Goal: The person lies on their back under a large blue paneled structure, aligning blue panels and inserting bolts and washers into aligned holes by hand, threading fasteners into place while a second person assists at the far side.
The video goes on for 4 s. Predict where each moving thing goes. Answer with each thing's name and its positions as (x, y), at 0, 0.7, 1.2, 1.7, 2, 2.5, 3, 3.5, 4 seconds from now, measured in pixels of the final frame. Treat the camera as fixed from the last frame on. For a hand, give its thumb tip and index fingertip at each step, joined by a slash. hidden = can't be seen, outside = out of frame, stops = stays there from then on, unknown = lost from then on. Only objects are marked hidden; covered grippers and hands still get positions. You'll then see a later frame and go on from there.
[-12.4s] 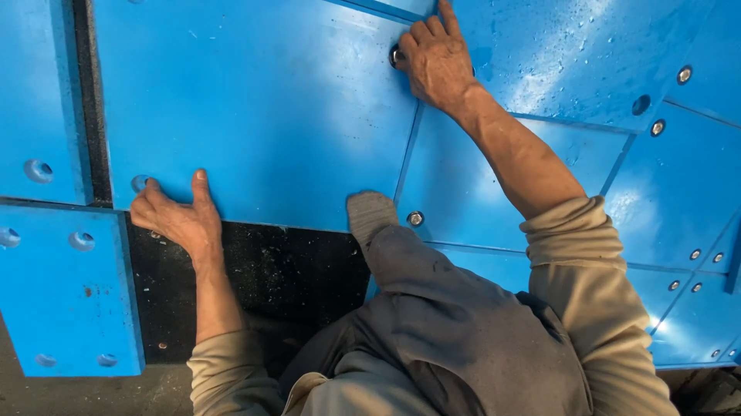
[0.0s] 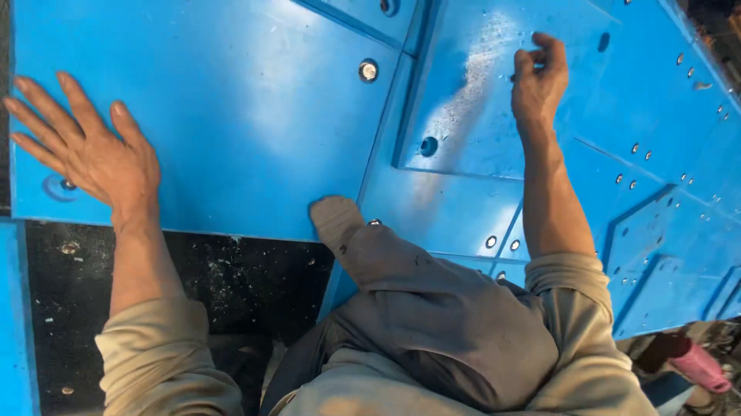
silver bolt with washer: hidden hidden hidden hidden hidden hidden (413, 75) (418, 49) (405, 105)
left hand: (120, 116)/(62, 73) (109, 104)/(67, 78) unknown
right hand: (516, 49)/(529, 29) outside outside unknown

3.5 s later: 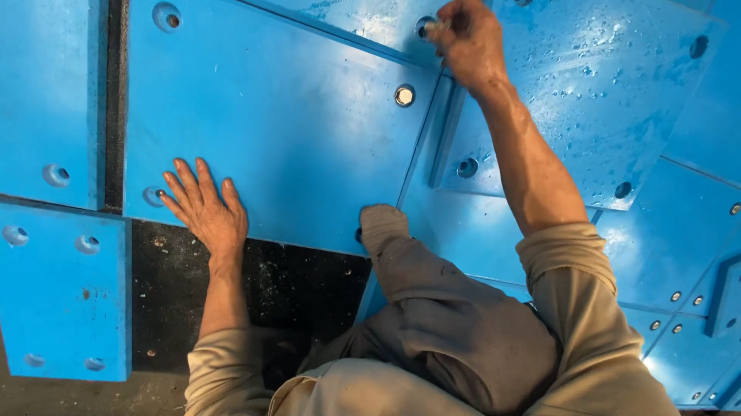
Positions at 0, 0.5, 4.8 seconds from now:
silver bolt with washer: (433, 28) (417, 85) hidden
left hand: (227, 181)/(198, 159) (221, 169)/(187, 148) (216, 155)/(172, 144)
right hand: (435, 23)/(444, 20) (418, 90)/(419, 74) unknown

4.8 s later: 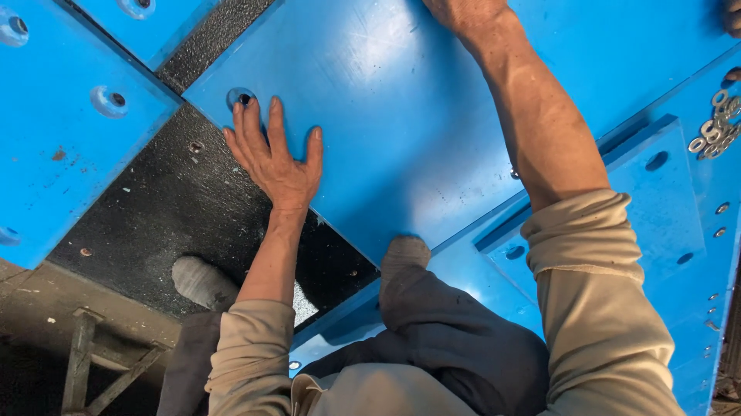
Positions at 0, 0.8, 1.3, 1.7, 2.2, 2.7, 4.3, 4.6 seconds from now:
left hand: (317, 130)/(276, 102) (300, 137)/(254, 113) (306, 136)/(258, 113) (354, 144)/(314, 119) (367, 154)/(342, 127) (287, 100)/(249, 72) (320, 150)/(312, 122) (311, 157)/(304, 120)

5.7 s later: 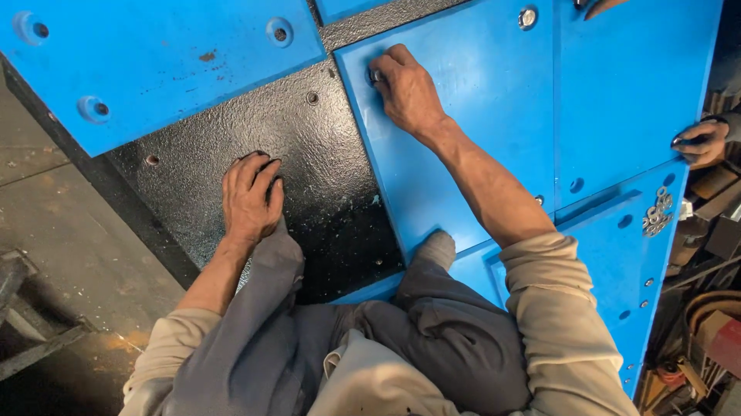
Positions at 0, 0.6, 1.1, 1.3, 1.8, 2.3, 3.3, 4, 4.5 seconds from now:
silver bolt with washer: (376, 76) (373, 69) (376, 69) (377, 68) (376, 67) (377, 63) (351, 50) (376, 54) (376, 54)
left hand: (278, 184)/(276, 165) (286, 176)/(284, 158) (291, 173)/(291, 155) (291, 174)/(291, 156) (292, 173)/(293, 154) (293, 170)/(294, 152) (297, 173)/(295, 157) (302, 160)/(302, 143) (250, 159)/(238, 142)
right hand: (380, 81)/(373, 67) (389, 75)/(386, 63) (400, 81)/(394, 65) (394, 80)/(397, 74) (387, 77)/(400, 69) (391, 76)/(402, 67) (379, 62)/(386, 47) outside unknown

